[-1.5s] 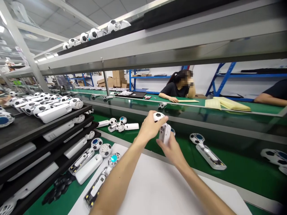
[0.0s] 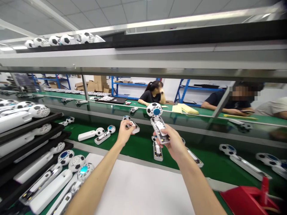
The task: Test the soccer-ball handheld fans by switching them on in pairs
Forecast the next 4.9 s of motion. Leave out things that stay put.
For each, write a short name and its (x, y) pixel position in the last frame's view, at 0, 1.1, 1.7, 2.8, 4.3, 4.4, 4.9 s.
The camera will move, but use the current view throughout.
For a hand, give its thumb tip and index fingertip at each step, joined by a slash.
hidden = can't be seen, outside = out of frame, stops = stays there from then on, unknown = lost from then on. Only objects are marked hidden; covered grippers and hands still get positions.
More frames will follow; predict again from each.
soccer-ball handheld fan: (158, 123) (151, 132) (143, 123) (162, 121) (210, 134) (182, 134) (180, 152)
soccer-ball handheld fan: (130, 124) (141, 110) (123, 108) hidden (139, 124) (152, 126) (136, 125)
left hand: (136, 126)/(132, 123) (146, 133)/(143, 109) (136, 123)/(134, 108) (148, 134)/(152, 117) (128, 113)/(132, 112) (133, 116)/(138, 115) (134, 118)/(129, 119)
right hand: (160, 129)/(157, 126) (149, 140)/(147, 124) (150, 137)/(152, 120) (161, 132)/(162, 115) (190, 126)/(189, 126) (165, 131)/(168, 130) (161, 140)/(164, 138)

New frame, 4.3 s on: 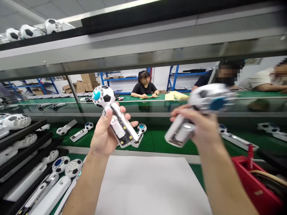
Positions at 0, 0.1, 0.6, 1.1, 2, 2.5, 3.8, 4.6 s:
soccer-ball handheld fan: (197, 115) (171, 119) (173, 137) (232, 140) stops
soccer-ball handheld fan: hidden hidden hidden (115, 124) (119, 126) (145, 139) stops
soccer-ball handheld fan: (139, 135) (139, 135) (139, 135) (150, 138) (162, 118) (171, 123) (89, 181) (89, 181)
soccer-ball handheld fan: (84, 138) (84, 138) (84, 138) (84, 138) (84, 138) (84, 138) (170, 120) (170, 103)
soccer-ball handheld fan: (82, 132) (82, 132) (82, 132) (82, 132) (82, 132) (82, 132) (117, 132) (125, 108)
left hand: (112, 107)/(118, 105) (119, 110)/(125, 108) (121, 111)/(117, 114) unknown
right hand: (179, 110)/(179, 111) (158, 120)/(161, 118) (156, 129)/(159, 127) (147, 135)/(150, 138) (152, 121)/(164, 111) (152, 119)/(163, 110) (167, 121)/(164, 119) (164, 120)/(161, 105)

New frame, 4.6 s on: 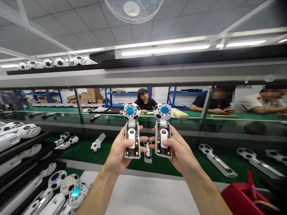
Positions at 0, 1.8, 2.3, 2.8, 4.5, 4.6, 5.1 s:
soccer-ball handheld fan: (163, 130) (106, 204) stops
soccer-ball handheld fan: (132, 130) (60, 138) (73, 140) (92, 132) (97, 147) (118, 141) (114, 138)
soccer-ball handheld fan: (98, 142) hidden hidden (144, 137) (156, 129) (159, 129) (163, 129)
left hand: (136, 138)/(136, 125) (124, 147)/(123, 120) (124, 135)/(125, 124) (131, 140)/(127, 121) (110, 128)/(110, 133) (120, 132)/(126, 131) (122, 131)/(134, 134)

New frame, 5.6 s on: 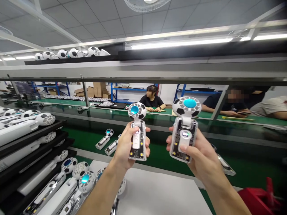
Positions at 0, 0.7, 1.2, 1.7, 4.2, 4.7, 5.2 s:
soccer-ball handheld fan: (137, 131) (141, 129) (142, 130) (141, 129) hidden hidden outside
soccer-ball handheld fan: (184, 129) (189, 126) hidden hidden hidden (251, 170) (251, 170)
soccer-ball handheld fan: (113, 146) hidden hidden hidden hidden (130, 167) (140, 158)
left hand: (138, 127)/(140, 126) (145, 142)/(146, 124) (145, 144)/(146, 126) (146, 142)/(145, 125) outside outside outside/(56, 194)
right hand: (177, 140)/(174, 126) (183, 139)/(180, 125) unknown

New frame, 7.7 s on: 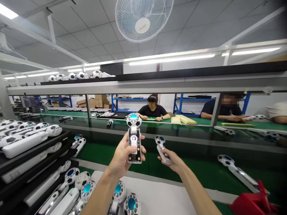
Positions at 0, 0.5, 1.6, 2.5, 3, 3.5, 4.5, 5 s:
soccer-ball handheld fan: (163, 149) (147, 131) (149, 138) (153, 148) (155, 152) (162, 149) (183, 162) (183, 162)
soccer-ball handheld fan: (134, 137) (131, 135) (133, 144) (122, 146) (128, 145) (135, 151) (166, 162) (166, 162)
soccer-ball handheld fan: (79, 146) (79, 146) (79, 146) (79, 146) (79, 146) (79, 146) (110, 150) (144, 151)
left hand: (139, 145)/(140, 135) (138, 147)/(139, 133) (143, 145)/(142, 142) (129, 143)/(128, 140) (137, 142)/(133, 140) (136, 149)/(135, 144) (119, 154)/(116, 151) (138, 145)/(137, 148)
right hand: (160, 149)/(160, 151) (159, 145)/(161, 127) (158, 141)/(160, 135) unknown

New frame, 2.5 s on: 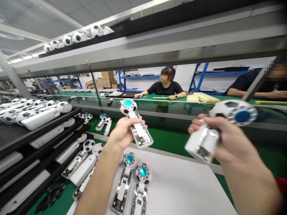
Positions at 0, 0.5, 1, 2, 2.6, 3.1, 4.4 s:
soccer-ball handheld fan: (188, 127) (184, 131) (184, 127) (216, 143) stops
soccer-ball handheld fan: (136, 122) (144, 121) (154, 130) (209, 147) (209, 147) (209, 147) hidden
soccer-ball handheld fan: (108, 125) (108, 125) (108, 125) (121, 127) (158, 129) (201, 107) (194, 116)
soccer-ball handheld fan: (101, 122) (101, 122) (101, 122) (101, 122) (101, 122) (129, 128) (158, 112)
left hand: (142, 120)/(140, 118) (151, 119)/(146, 117) (149, 127)/(148, 122) (130, 130)/(126, 128) (149, 123)/(149, 126) (134, 125)/(132, 126) (163, 131)/(151, 107)

